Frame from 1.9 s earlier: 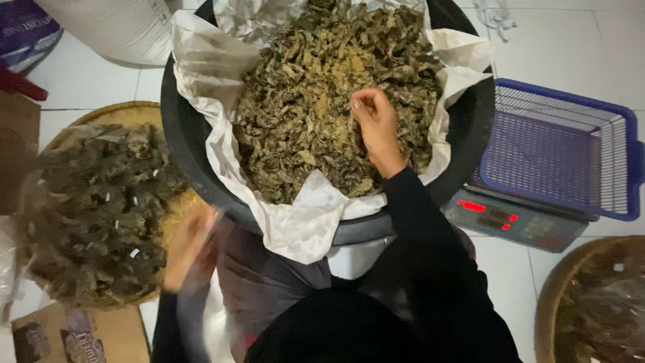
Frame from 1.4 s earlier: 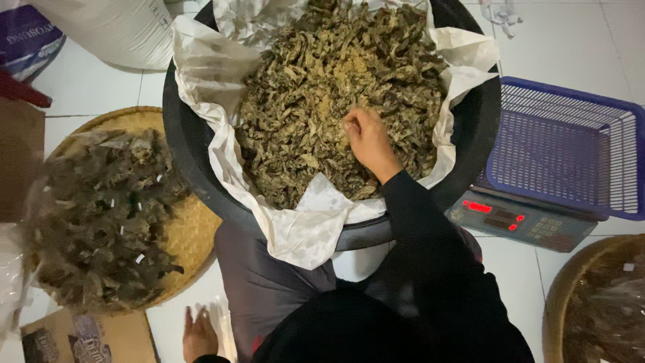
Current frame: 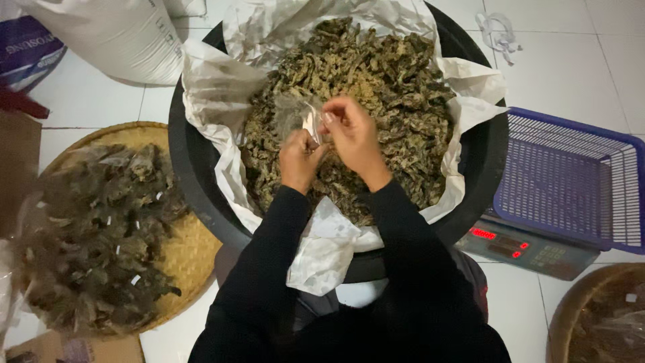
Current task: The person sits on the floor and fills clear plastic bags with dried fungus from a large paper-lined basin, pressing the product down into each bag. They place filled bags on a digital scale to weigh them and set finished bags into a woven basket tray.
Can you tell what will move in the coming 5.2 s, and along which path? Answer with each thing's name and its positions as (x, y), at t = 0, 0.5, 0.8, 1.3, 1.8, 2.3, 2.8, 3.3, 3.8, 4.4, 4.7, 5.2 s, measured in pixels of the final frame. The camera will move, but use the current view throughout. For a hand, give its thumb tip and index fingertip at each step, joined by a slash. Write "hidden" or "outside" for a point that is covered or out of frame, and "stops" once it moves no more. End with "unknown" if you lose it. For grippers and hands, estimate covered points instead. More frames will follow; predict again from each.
clear plastic bag with white label: (300, 119) (288, 104) (336, 108) (325, 159) (289, 144) (283, 136) (284, 133) (285, 129) (280, 129) (283, 127) (285, 125) (299, 123)
left hand: (327, 144)/(307, 148) (311, 133)/(307, 132) (345, 160)/(339, 160) (287, 122)/(292, 111) (247, 118)/(268, 121) (224, 123)/(260, 112) (225, 121)/(263, 116) (228, 123)/(262, 115) (218, 125)/(242, 118) (218, 124)/(243, 124) (222, 120)/(241, 121) (228, 118)/(240, 118)
right hand: (330, 113)/(330, 108) (317, 132)/(312, 107) (339, 110)/(342, 86) (297, 134)/(291, 120) (335, 148)/(318, 138) (310, 182)/(306, 144) (341, 142)/(342, 134) (323, 110)/(331, 104) (314, 162)/(297, 146) (340, 127)/(346, 122) (351, 121)/(360, 110) (344, 118)/(349, 115)

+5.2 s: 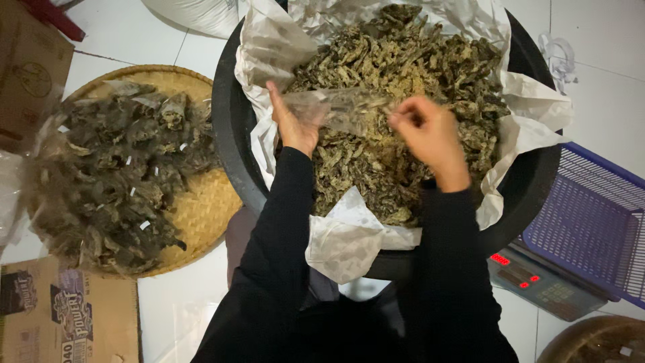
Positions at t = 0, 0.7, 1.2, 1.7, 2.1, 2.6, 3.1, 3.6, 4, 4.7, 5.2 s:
clear plastic bag with white label: (338, 110) (347, 106) (372, 107) (371, 121) (362, 123) (349, 91) (348, 86) (353, 88) (363, 103) (353, 92) (352, 85)
left hand: (270, 88)/(278, 91) (274, 86)/(304, 74) (321, 90)/(328, 78) (324, 91)/(340, 89) (316, 90)/(331, 89) (286, 79)/(304, 71) (283, 79)/(300, 76) (289, 78)/(307, 71) (309, 85)/(325, 83) (289, 80)/(302, 73) (286, 76)/(304, 67)
right hand: (392, 117)/(397, 114) (374, 127)/(374, 98) (412, 127)/(406, 107) (386, 147)/(375, 121) (373, 146)/(362, 115) (415, 110)/(407, 98) (356, 160)/(352, 149) (482, 97)/(481, 93) (418, 119)/(414, 109) (411, 97)/(409, 87) (328, 157)/(321, 144)

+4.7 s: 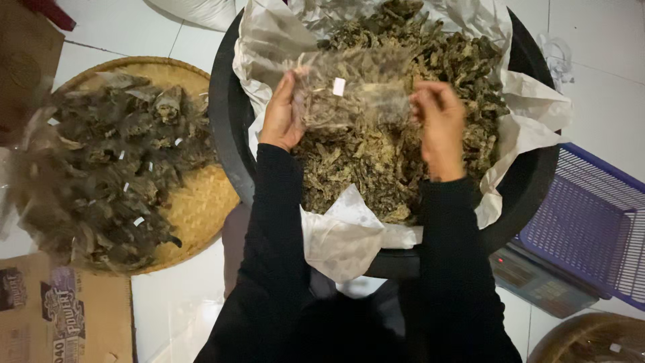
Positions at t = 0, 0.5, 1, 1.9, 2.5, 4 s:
clear plastic bag with white label: (353, 89) (352, 81) (350, 80) (361, 91) (360, 106) (326, 68)
thin dried fungus strip: hidden hidden hidden (435, 89) (357, 116) hidden
left hand: (288, 75)/(301, 68) (285, 71)/(303, 62) (284, 70)/(300, 63) (301, 73)/(319, 70) (311, 77)/(328, 77) (263, 71)/(280, 62)
right hand: (411, 94)/(410, 85) (326, 154)/(319, 140) (336, 152)/(324, 145) (454, 96)/(459, 87) (378, 125)/(375, 119) (382, 89)/(386, 81)

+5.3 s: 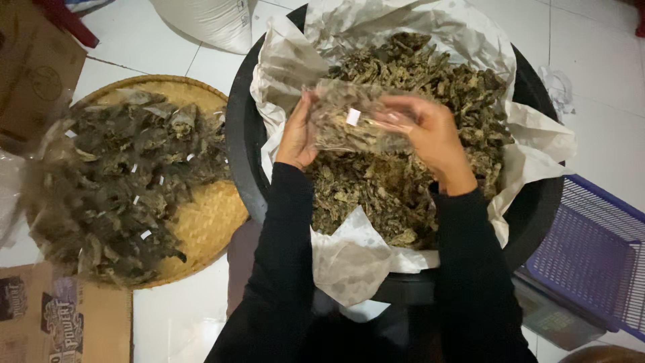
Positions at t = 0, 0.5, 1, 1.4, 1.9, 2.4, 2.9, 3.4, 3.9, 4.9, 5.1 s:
clear plastic bag with white label: (361, 116) (313, 92) (295, 87) (300, 89) (307, 90) (297, 88) (298, 86) (300, 87) (302, 87) (294, 82) (296, 81)
left hand: (305, 96)/(324, 93) (260, 93)/(285, 79) (248, 94)/(269, 78) (252, 95)/(274, 80) (255, 95)/(275, 81) (254, 101)/(271, 86) stops
right hand: (388, 116)/(381, 102) (387, 57)/(374, 45) (315, 124)/(333, 109) (342, 155)/(349, 144) (364, 144)/(368, 138) (308, 76)/(317, 65) (307, 85)/(316, 71) (301, 90)/(309, 72) (301, 90)/(309, 68) (349, 163)/(348, 135) (373, 190)/(357, 172)

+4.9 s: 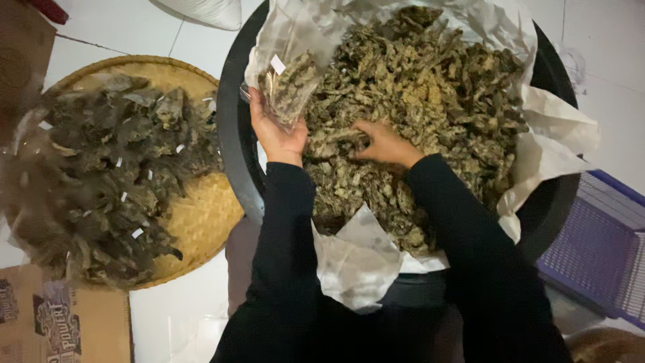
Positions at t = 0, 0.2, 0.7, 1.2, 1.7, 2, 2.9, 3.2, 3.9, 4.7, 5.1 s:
clear plastic bag with white label: (292, 66) (294, 65) (307, 68) (325, 72) (361, 90) (380, 108) (369, 117) (346, 86) (363, 95) (374, 120) (347, 90)
long pale dried fungus piece: hidden hidden hidden (370, 182) (456, 108) (412, 107) hidden hidden hidden hidden hidden
knobbly dried fungus piece: hidden hidden hidden hidden hidden hidden hidden hidden (472, 105) (383, 123) hidden
left hand: (250, 88)/(266, 72) (251, 87)/(267, 71) (258, 85)/(274, 70) (267, 81)/(291, 67) (298, 84)/(310, 72) (330, 93)/(335, 85) (321, 92)/(330, 88) (287, 84)/(310, 72) (303, 87)/(311, 75) (328, 92)/(338, 86) (294, 84)/(317, 76)
right hand: (351, 154)/(350, 123) (377, 183)/(360, 163) (397, 184)/(391, 167) (388, 181)/(383, 171) (484, 127)/(481, 117) (437, 104)/(435, 90) (418, 111)/(409, 98) (385, 149)/(379, 138) (482, 111)/(486, 103) (401, 131)/(393, 124) (386, 125)/(386, 119)

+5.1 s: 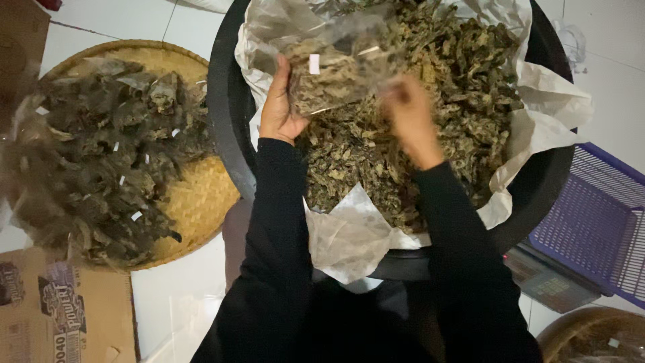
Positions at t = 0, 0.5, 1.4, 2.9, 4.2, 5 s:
clear plastic bag with white label: (336, 65) (336, 59) (369, 84) (342, 62) (369, 97) (340, 52)
left hand: (281, 59)/(306, 52) (276, 57)/(303, 49) (314, 65)/(317, 51) (287, 61)/(299, 55) (327, 80)/(334, 72) (283, 60)/(302, 50)
right hand: (376, 100)/(376, 94) (334, 146)/(329, 136) (428, 73)/(434, 69) (380, 121)/(379, 109) (405, 97)/(394, 86) (369, 116)/(364, 105)

